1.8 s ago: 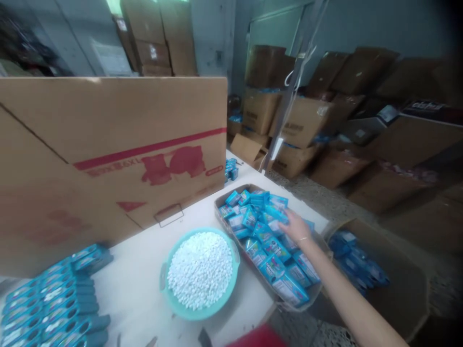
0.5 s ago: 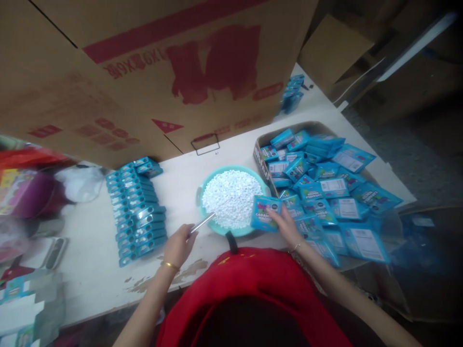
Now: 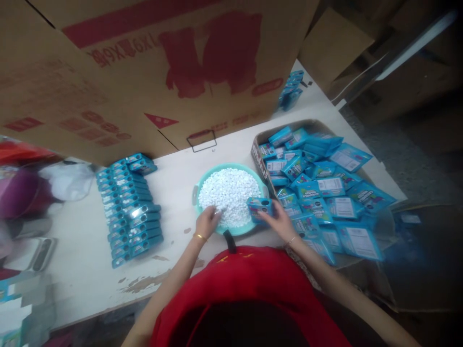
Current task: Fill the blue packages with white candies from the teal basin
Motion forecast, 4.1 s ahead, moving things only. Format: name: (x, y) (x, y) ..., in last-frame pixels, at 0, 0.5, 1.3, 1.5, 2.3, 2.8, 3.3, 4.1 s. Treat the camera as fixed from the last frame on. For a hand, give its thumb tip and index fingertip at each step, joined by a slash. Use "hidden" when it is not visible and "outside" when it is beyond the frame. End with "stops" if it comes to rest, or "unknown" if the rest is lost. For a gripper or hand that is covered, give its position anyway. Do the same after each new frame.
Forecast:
narrow metal scoop: (220, 210) (227, 208) (214, 207) (211, 212) (230, 211) (204, 205) (229, 203) (229, 201)
blue candy package: (260, 206) (251, 206) (246, 207) (254, 205) (245, 208) (251, 205) (260, 203) (249, 207)
left hand: (220, 213)/(218, 210) (219, 217)/(220, 211) (206, 216)/(205, 213) (208, 216)/(207, 215) (221, 217)/(220, 215) (200, 211)/(197, 211) (220, 210)/(218, 207) (215, 211)/(214, 212)
right hand: (261, 212)/(264, 202) (255, 213)/(252, 201) (252, 214)/(248, 203) (257, 213)/(256, 201) (251, 216)/(245, 205) (254, 213)/(254, 201) (260, 210)/(264, 199) (251, 214)/(247, 202)

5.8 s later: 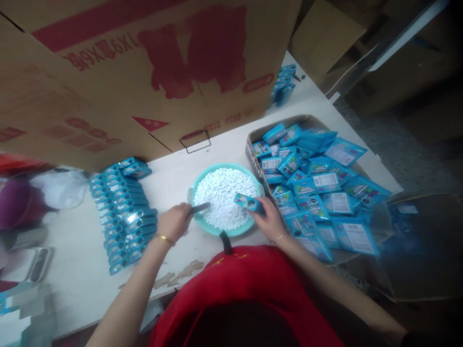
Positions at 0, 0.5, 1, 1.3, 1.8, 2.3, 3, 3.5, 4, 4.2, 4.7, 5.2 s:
narrow metal scoop: (200, 208) (217, 207) (224, 208) (229, 210) (229, 198) (141, 170) (204, 225) (220, 211) (221, 206) (223, 207) (202, 205) (224, 206)
blue candy package: (247, 202) (253, 200) (242, 205) (235, 208) (226, 204) (139, 175) (145, 177) stops
blue candy package: hidden hidden hidden hidden hidden (275, 165) (270, 202) (261, 204) (241, 202) (238, 204) (246, 199) (255, 197)
left hand: (195, 213)/(192, 214) (216, 209)/(215, 206) (214, 215)/(214, 211) (210, 216)/(212, 220) (212, 206)/(214, 199) (138, 177)/(137, 173) (200, 230)/(202, 228) (218, 216)/(216, 212) (211, 215)/(213, 209) (213, 213)/(213, 212) (197, 212)/(197, 211) (215, 212)/(215, 208)
right hand: (252, 212)/(253, 199) (254, 209)/(259, 198) (248, 213)/(244, 202) (240, 216)/(238, 205) (246, 203)/(244, 188) (268, 158)/(265, 154) (270, 197)/(273, 187) (261, 214)/(263, 201) (249, 210)/(243, 198) (248, 212)/(239, 200) (251, 208)/(249, 195) (257, 205)/(260, 193)

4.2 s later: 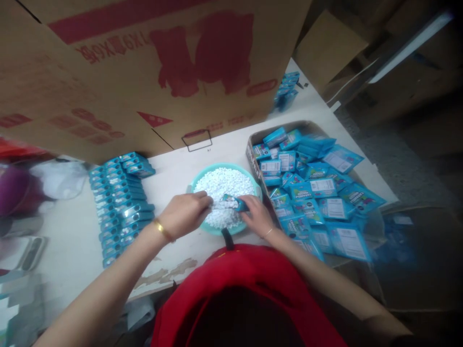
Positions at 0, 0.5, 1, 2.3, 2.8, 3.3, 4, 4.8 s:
narrow metal scoop: (221, 204) (199, 202) (221, 205) (216, 206) (218, 203) (226, 203) (221, 203) (221, 200)
blue candy package: (235, 202) (243, 198) (253, 197) (251, 197) (239, 200) (236, 203) (252, 197) (242, 203)
left hand: (211, 209)/(210, 209) (194, 209)/(194, 208) (212, 210)/(212, 206) (218, 207)/(218, 203) (209, 210)/(210, 206) (207, 207)/(212, 207) (211, 210)/(210, 205) (205, 207)/(210, 206)
right hand: (244, 211)/(237, 199) (248, 207)/(247, 195) (253, 205)/(257, 193) (252, 205)/(255, 193) (248, 209)/(242, 196) (245, 212)/(239, 199) (253, 205)/(254, 193) (247, 210)/(241, 198)

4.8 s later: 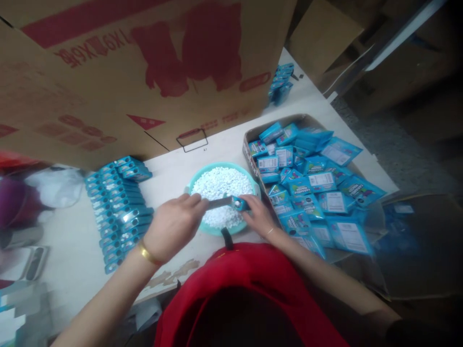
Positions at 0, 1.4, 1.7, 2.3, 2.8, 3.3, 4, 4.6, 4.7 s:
narrow metal scoop: (217, 202) (225, 206) (234, 197) (141, 174) (177, 190) (212, 217) (216, 210) (224, 206) (224, 205)
blue candy package: (239, 203) (234, 206) (230, 206) (144, 180) (140, 182) stops
blue candy package: (268, 164) (268, 164) (268, 164) (268, 164) (277, 162) (269, 208) (247, 204) (236, 202) (238, 202)
left hand: (200, 211)/(206, 209) (209, 213)/(214, 213) (220, 212)/(221, 198) (138, 183)/(136, 179) (168, 199)/(169, 195) (209, 222)/(211, 218) (204, 217)/(204, 211) (212, 212)/(215, 215) (208, 210)/(211, 212)
right hand: (244, 210)/(238, 198) (238, 213)/(234, 200) (232, 214)/(230, 201) (264, 168)/(266, 159) (270, 169)/(281, 156) (273, 199)/(263, 195) (257, 198)/(256, 197) (244, 197)/(249, 197) (245, 197)/(251, 196)

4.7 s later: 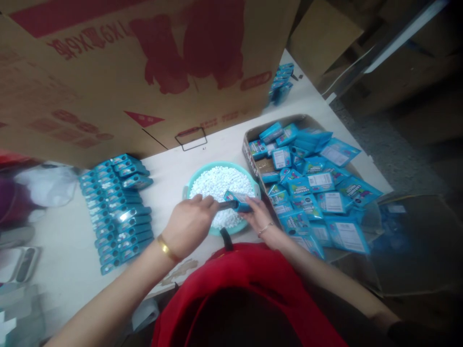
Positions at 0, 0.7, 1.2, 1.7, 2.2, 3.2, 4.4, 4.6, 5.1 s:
narrow metal scoop: (225, 205) (215, 208) (221, 207) (216, 200) (217, 204) (225, 205) (223, 209) (229, 210) (217, 203)
blue candy package: (238, 201) (246, 210) (237, 206) (240, 208) (247, 210) (241, 210) (238, 209) (238, 209) (250, 207)
left hand: (210, 210)/(212, 212) (215, 209)/(215, 205) (210, 215)/(212, 211) (201, 209)/(202, 208) (219, 206)/(219, 202) (206, 213)/(211, 213) (214, 214)/(214, 214) (218, 214)/(220, 220) (213, 208)/(214, 206)
right hand: (246, 197)/(251, 196) (258, 210)/(254, 207) (248, 205)/(248, 204) (251, 205)/(250, 205) (261, 205)/(256, 205) (248, 204)/(249, 205) (247, 204)/(248, 205) (247, 204)/(248, 205) (261, 204)/(260, 205)

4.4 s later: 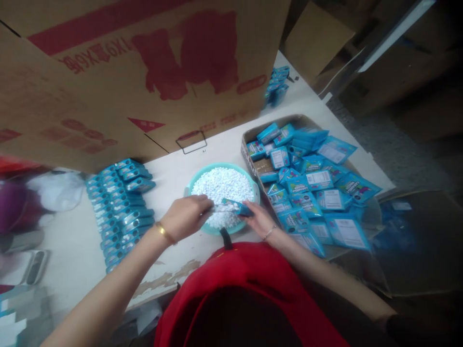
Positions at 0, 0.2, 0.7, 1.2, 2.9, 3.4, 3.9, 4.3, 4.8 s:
narrow metal scoop: (221, 207) (227, 207) (217, 203) (215, 207) (137, 184) (209, 222) (223, 209) (219, 205) (219, 206)
blue candy package: (237, 207) (236, 207) (247, 205) (243, 206) (138, 189) stops
blue candy package: hidden hidden hidden hidden hidden (258, 205) (253, 204) (234, 203) (232, 204)
left hand: (212, 212)/(213, 212) (216, 211)/(218, 217) (213, 209)/(214, 206) (206, 212)/(207, 207) (139, 190)/(134, 185) (203, 226)/(205, 225) (214, 215)/(213, 211) (207, 214)/(210, 210) (208, 213)/(209, 213)
right hand: (246, 202)/(246, 203) (245, 203)/(246, 204) (259, 202)/(259, 204) (255, 203)/(254, 204) unknown

